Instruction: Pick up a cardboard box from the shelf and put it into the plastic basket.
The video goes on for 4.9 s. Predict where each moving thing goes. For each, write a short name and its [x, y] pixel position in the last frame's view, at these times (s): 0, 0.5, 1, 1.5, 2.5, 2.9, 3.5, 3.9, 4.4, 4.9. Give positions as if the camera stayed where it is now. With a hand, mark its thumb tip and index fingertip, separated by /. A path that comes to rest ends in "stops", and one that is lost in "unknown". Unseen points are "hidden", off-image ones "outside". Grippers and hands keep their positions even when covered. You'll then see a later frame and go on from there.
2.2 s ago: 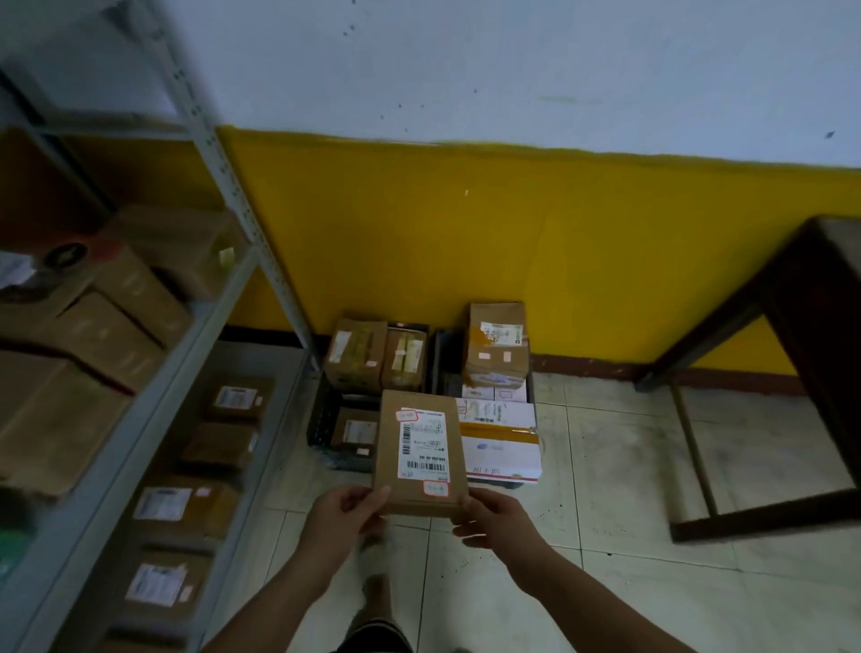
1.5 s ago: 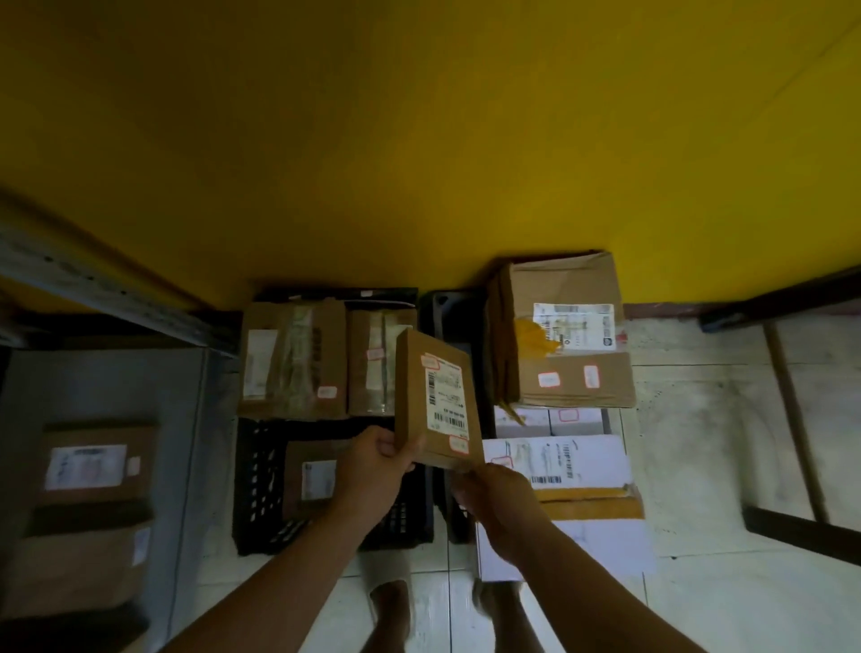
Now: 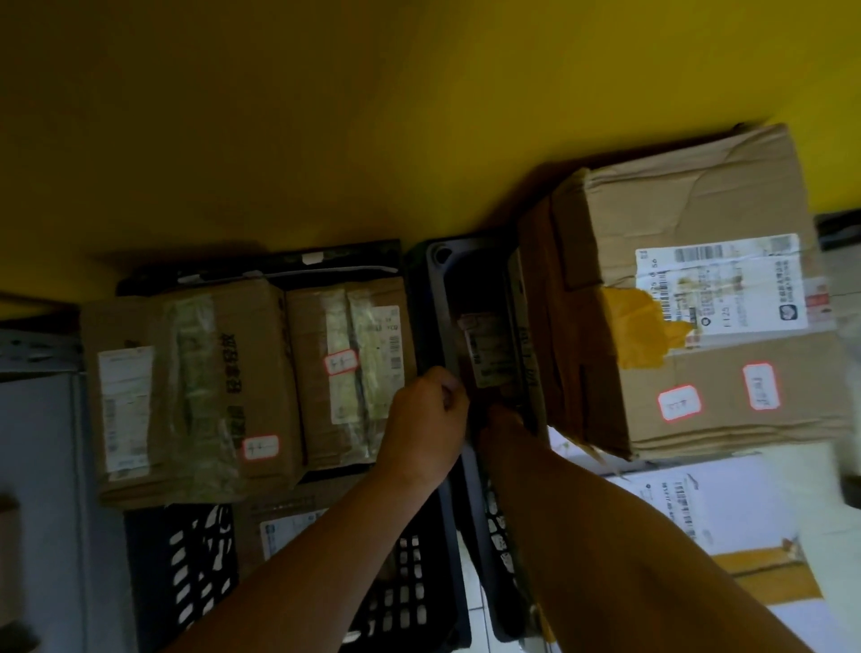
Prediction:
left hand: [455, 387]/[461, 394] [423, 382]/[439, 379] [420, 643]/[440, 621] unknown

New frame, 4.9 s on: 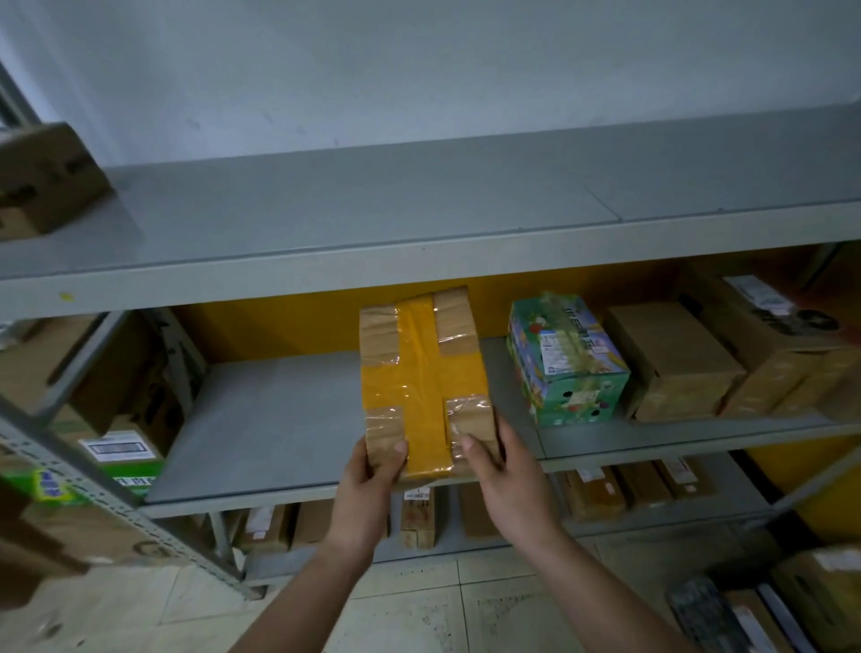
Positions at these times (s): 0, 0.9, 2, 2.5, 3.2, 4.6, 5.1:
cardboard box with green writing and yellow tape: [425, 386] [427, 389] [683, 461] outside outside [807, 622] [792, 627]
left hand: [408, 442]/[403, 427] [328, 431]/[333, 409] [644, 493]/[640, 461] outside outside outside [787, 644]/outside
right hand: [464, 434]/[466, 411] [459, 435]/[474, 404] [750, 550]/[753, 512] outside outside outside outside/[846, 639]

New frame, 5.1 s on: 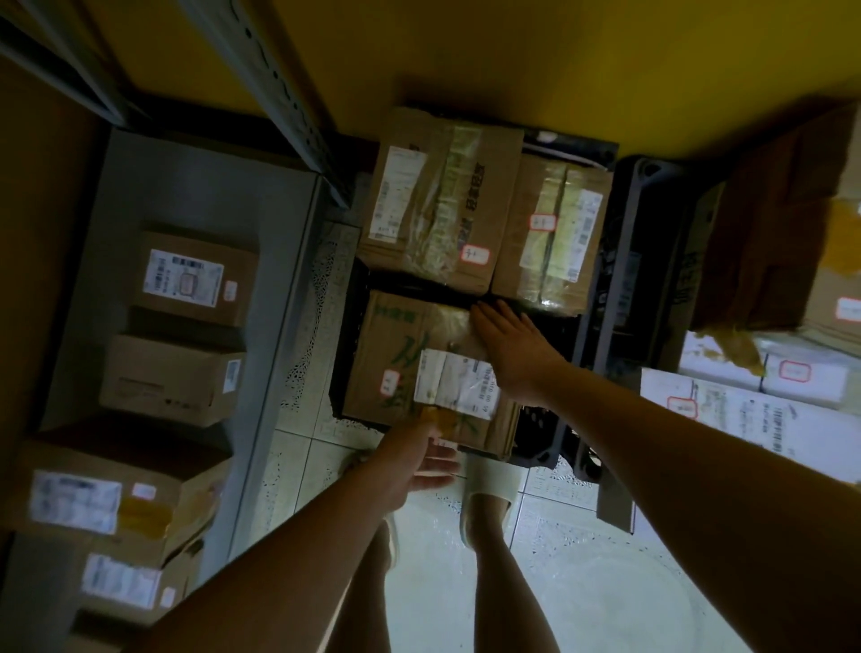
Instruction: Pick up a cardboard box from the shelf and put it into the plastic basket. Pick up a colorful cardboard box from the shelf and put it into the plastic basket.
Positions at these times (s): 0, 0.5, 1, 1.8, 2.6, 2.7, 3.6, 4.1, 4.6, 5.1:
cardboard box with green writing and yellow tape: [433, 374] [434, 406] stops
left hand: [442, 432]/[453, 442] [258, 471]/[294, 467] unknown
right hand: [500, 361]/[474, 304] [540, 522]/[491, 492] unknown

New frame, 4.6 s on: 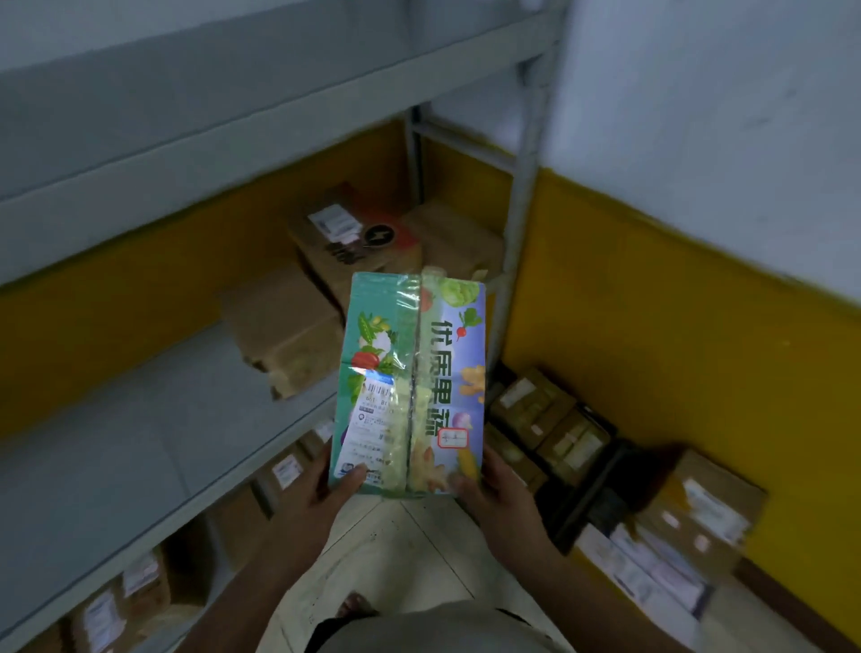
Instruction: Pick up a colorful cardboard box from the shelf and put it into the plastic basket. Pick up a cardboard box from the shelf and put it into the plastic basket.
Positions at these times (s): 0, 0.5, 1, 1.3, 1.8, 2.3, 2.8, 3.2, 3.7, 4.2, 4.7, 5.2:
colorful vegetable-print box: [410, 384] [494, 397] [550, 411] [590, 426] [597, 426] [594, 420] stops
plain cardboard box with torn label: [282, 330] [282, 330] [282, 330] [282, 330] [282, 330] [282, 330] [282, 330] [282, 330] [282, 330] [284, 324] [202, 358] [135, 390]
left hand: [364, 466]/[358, 435] [452, 403]/[446, 401] [515, 402]/[510, 407] [547, 430]/[553, 426] [555, 436]/[556, 430] [550, 410]/[559, 408] [470, 352]/[485, 352] [281, 372]/[298, 367] [218, 373]/[221, 370] [256, 337]/[266, 346] [157, 416]/[177, 411] [42, 514]/[80, 484]
right hand: [452, 477]/[457, 444] [504, 454]/[513, 443] [548, 458]/[551, 452] [592, 470]/[592, 462] [601, 468]/[604, 464] [616, 463]/[614, 461] [537, 380]/[525, 375] [382, 366]/[366, 365] [308, 330]/[312, 314] [293, 312]/[306, 283] [277, 339]/[268, 333] [223, 382]/[223, 383]

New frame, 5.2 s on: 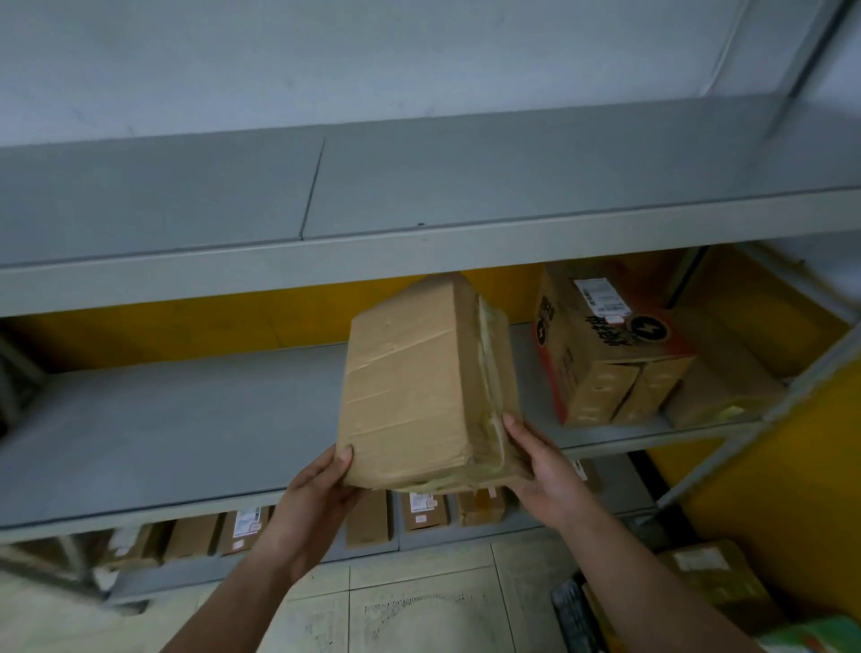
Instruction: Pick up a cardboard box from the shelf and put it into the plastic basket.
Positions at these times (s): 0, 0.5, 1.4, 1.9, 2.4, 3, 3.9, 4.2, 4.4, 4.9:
plain cardboard box with torn label: [430, 386] [432, 387] [429, 391] [441, 378] [542, 480] outside outside outside outside outside
left hand: [349, 455]/[371, 442] [407, 434]/[401, 413] [339, 433]/[346, 421] [388, 431]/[392, 405] [493, 499]/[491, 483] outside outside outside outside outside
right hand: [503, 418]/[488, 413] [461, 419]/[467, 400] [473, 432]/[474, 421] [473, 418]/[481, 402] [591, 563]/[588, 529] outside outside outside outside outside

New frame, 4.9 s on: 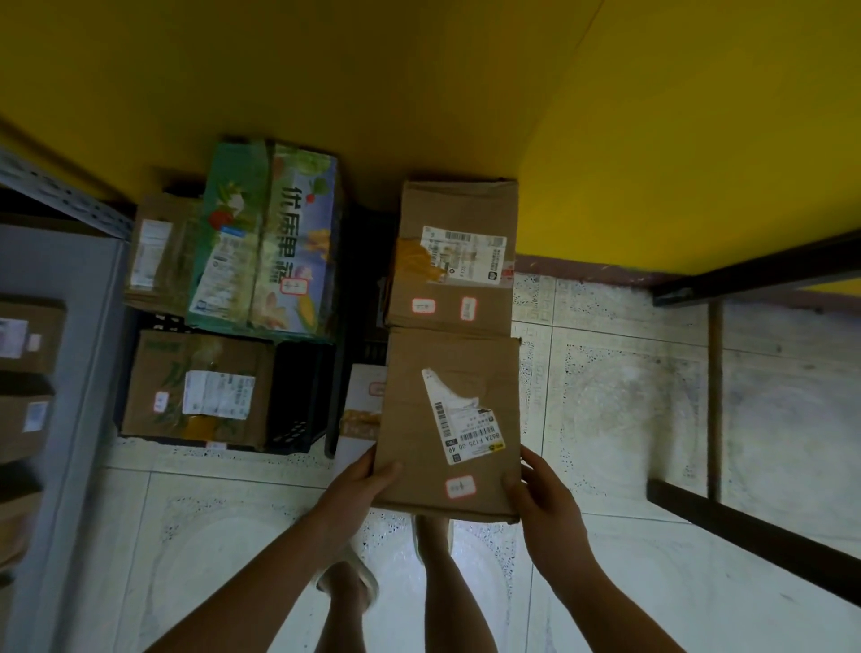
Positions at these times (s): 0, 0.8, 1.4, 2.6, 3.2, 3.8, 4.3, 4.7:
left hand: [401, 460]/[402, 439] [201, 491]/[218, 460] unknown
right hand: [511, 474]/[513, 444] [438, 456]/[410, 455] unknown

